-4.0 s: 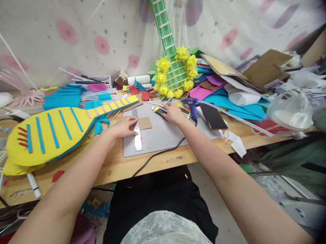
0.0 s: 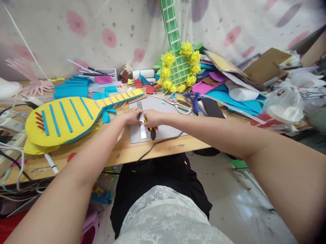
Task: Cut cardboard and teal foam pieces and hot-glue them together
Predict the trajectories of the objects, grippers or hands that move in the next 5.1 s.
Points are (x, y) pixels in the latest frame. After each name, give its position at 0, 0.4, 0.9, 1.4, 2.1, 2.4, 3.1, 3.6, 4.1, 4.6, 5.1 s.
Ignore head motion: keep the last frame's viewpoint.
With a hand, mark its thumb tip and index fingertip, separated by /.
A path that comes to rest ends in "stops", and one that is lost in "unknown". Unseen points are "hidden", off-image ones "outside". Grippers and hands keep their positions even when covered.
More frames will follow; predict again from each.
black and yellow utility knife: (151, 130) (152, 133) (155, 137) (174, 118) stops
metal ruler: (142, 122) (142, 122) (142, 122) (141, 121) (140, 111) (143, 108) (113, 118) stops
small brown cardboard piece: (148, 112) (148, 112) (148, 112) (148, 112) (146, 114) (151, 113) (156, 109) (155, 109) (154, 107) (159, 106) (149, 103)
larger brown cardboard piece: hidden hidden hidden hidden hidden (143, 115) (148, 111) (147, 110) (145, 109) (135, 110) (126, 109)
left hand: (142, 125)/(143, 114) (142, 124)/(142, 114) (143, 125)/(142, 113) (142, 125)/(142, 112) (138, 122)/(136, 112) (134, 121)/(137, 110) (150, 121)/(149, 107) (148, 122)/(146, 106) (148, 120)/(142, 104) (139, 120)/(133, 104) (145, 104)/(141, 104)
right hand: (146, 127)/(145, 123) (149, 130)/(147, 126) (150, 134)/(150, 133) (165, 110)/(160, 99) (146, 122)/(144, 107) (148, 121)/(147, 107) (154, 119)/(150, 106) (153, 119)/(148, 105) (152, 117)/(147, 104) (157, 114)/(154, 102) (144, 110)/(147, 99)

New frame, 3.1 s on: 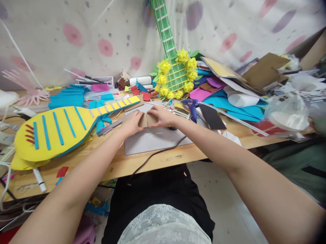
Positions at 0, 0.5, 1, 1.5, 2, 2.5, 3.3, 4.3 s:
small brown cardboard piece: (151, 120) (150, 120) (149, 118) (155, 116) (144, 114) (134, 115) (140, 118) (141, 118)
larger brown cardboard piece: (143, 121) (141, 121) (140, 120) (130, 120) (119, 122) stops
white-handled scissors: (178, 112) (178, 112) (178, 112) (178, 112) (178, 112) (170, 108) (171, 112) (159, 117)
left hand: (147, 130)/(146, 115) (145, 130)/(143, 114) (145, 129)/(139, 112) (136, 129)/(130, 112) (141, 112)/(138, 113) (134, 112)/(129, 111) (143, 117)/(139, 114) (144, 118)/(140, 114)
right hand: (151, 128)/(146, 114) (150, 127)/(145, 113) (149, 125)/(144, 112) (154, 122)/(151, 109) (140, 118)/(144, 107) (174, 112)/(172, 110) (165, 114)/(169, 107) (157, 125)/(161, 116)

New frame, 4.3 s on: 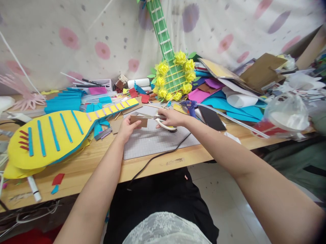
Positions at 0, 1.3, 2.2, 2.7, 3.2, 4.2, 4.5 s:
small brown cardboard piece: (140, 122) (140, 121) (144, 121) (150, 117) (153, 112) (154, 120) (153, 121)
white-handled scissors: (158, 120) (167, 110) (169, 113) stops
yellow and teal foam guitar: (55, 136) (55, 136) (55, 136) (54, 138) (53, 140) (60, 140) (58, 142)
left hand: (142, 121)/(139, 117) (140, 119)/(137, 116) (140, 116)/(136, 108) unknown
right hand: (156, 128)/(159, 119) (171, 113)/(174, 110) (147, 121)/(144, 115) (153, 116)/(154, 113) (154, 115)/(155, 111) (152, 119)/(154, 113) (150, 128)/(147, 114)

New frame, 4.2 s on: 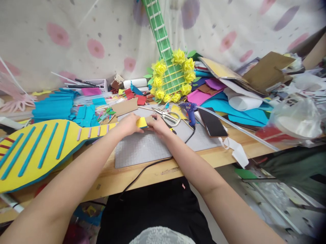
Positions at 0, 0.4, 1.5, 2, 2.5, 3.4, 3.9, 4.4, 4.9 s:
small brown cardboard piece: (149, 123) (149, 125) (150, 121) (150, 122) (150, 127) (150, 129) (152, 128) stops
yellow and teal foam guitar: (41, 149) (40, 150) (39, 151) (38, 151) (39, 149) (49, 143) (58, 140) (60, 142) (58, 146)
left hand: (143, 132)/(140, 123) (143, 134)/(139, 125) (142, 129)/(142, 120) (143, 131)/(142, 120) (143, 137)/(141, 126) (143, 138)/(142, 129) stops
right hand: (147, 123)/(150, 116) (145, 133)/(142, 117) (147, 128)/(142, 109) (146, 131)/(141, 113) (146, 134)/(141, 121) (146, 137)/(142, 121) (151, 134)/(145, 116) (151, 133)/(144, 120) (154, 134)/(145, 119)

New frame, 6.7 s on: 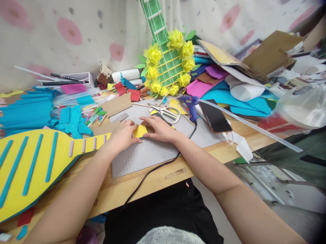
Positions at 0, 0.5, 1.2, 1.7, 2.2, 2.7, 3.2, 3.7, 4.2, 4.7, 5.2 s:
small brown cardboard piece: (150, 129) (149, 128) (138, 131) (139, 133) (139, 136) (138, 131) stops
yellow and teal foam guitar: (35, 163) (35, 163) (22, 156) (1, 168) stops
left hand: (141, 140)/(139, 131) (142, 141)/(139, 131) (122, 116)/(120, 105) (121, 134)/(127, 127) (143, 143)/(134, 126) (131, 134)/(128, 122) (117, 132)/(121, 121) (118, 132)/(122, 122) (119, 133)/(122, 122) (123, 135)/(129, 121) (128, 135)/(129, 120)
right hand: (143, 136)/(137, 119) (144, 137)/(138, 120) (134, 138)/(137, 121) (140, 138)/(139, 127) (139, 133)/(144, 124) (141, 132)/(146, 131) (136, 138)/(133, 126) (136, 137)/(133, 126) unknown

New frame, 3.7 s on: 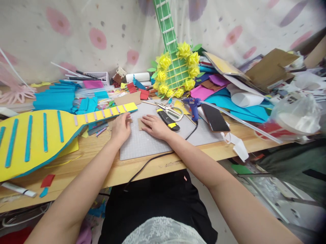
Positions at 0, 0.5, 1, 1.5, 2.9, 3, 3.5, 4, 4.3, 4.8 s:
metal ruler: (99, 127) (99, 127) (99, 127) (99, 127) (99, 127) (99, 127) (99, 127) (101, 126) (112, 106) (151, 118)
left hand: (127, 123)/(131, 114) (128, 123)/(132, 115) (131, 126)/(138, 114) (135, 126)/(137, 113) (143, 124)/(143, 119) (143, 125)/(143, 119) (143, 125)/(144, 120) (143, 125)/(143, 119) (143, 125)/(143, 119) (143, 125)/(144, 122)

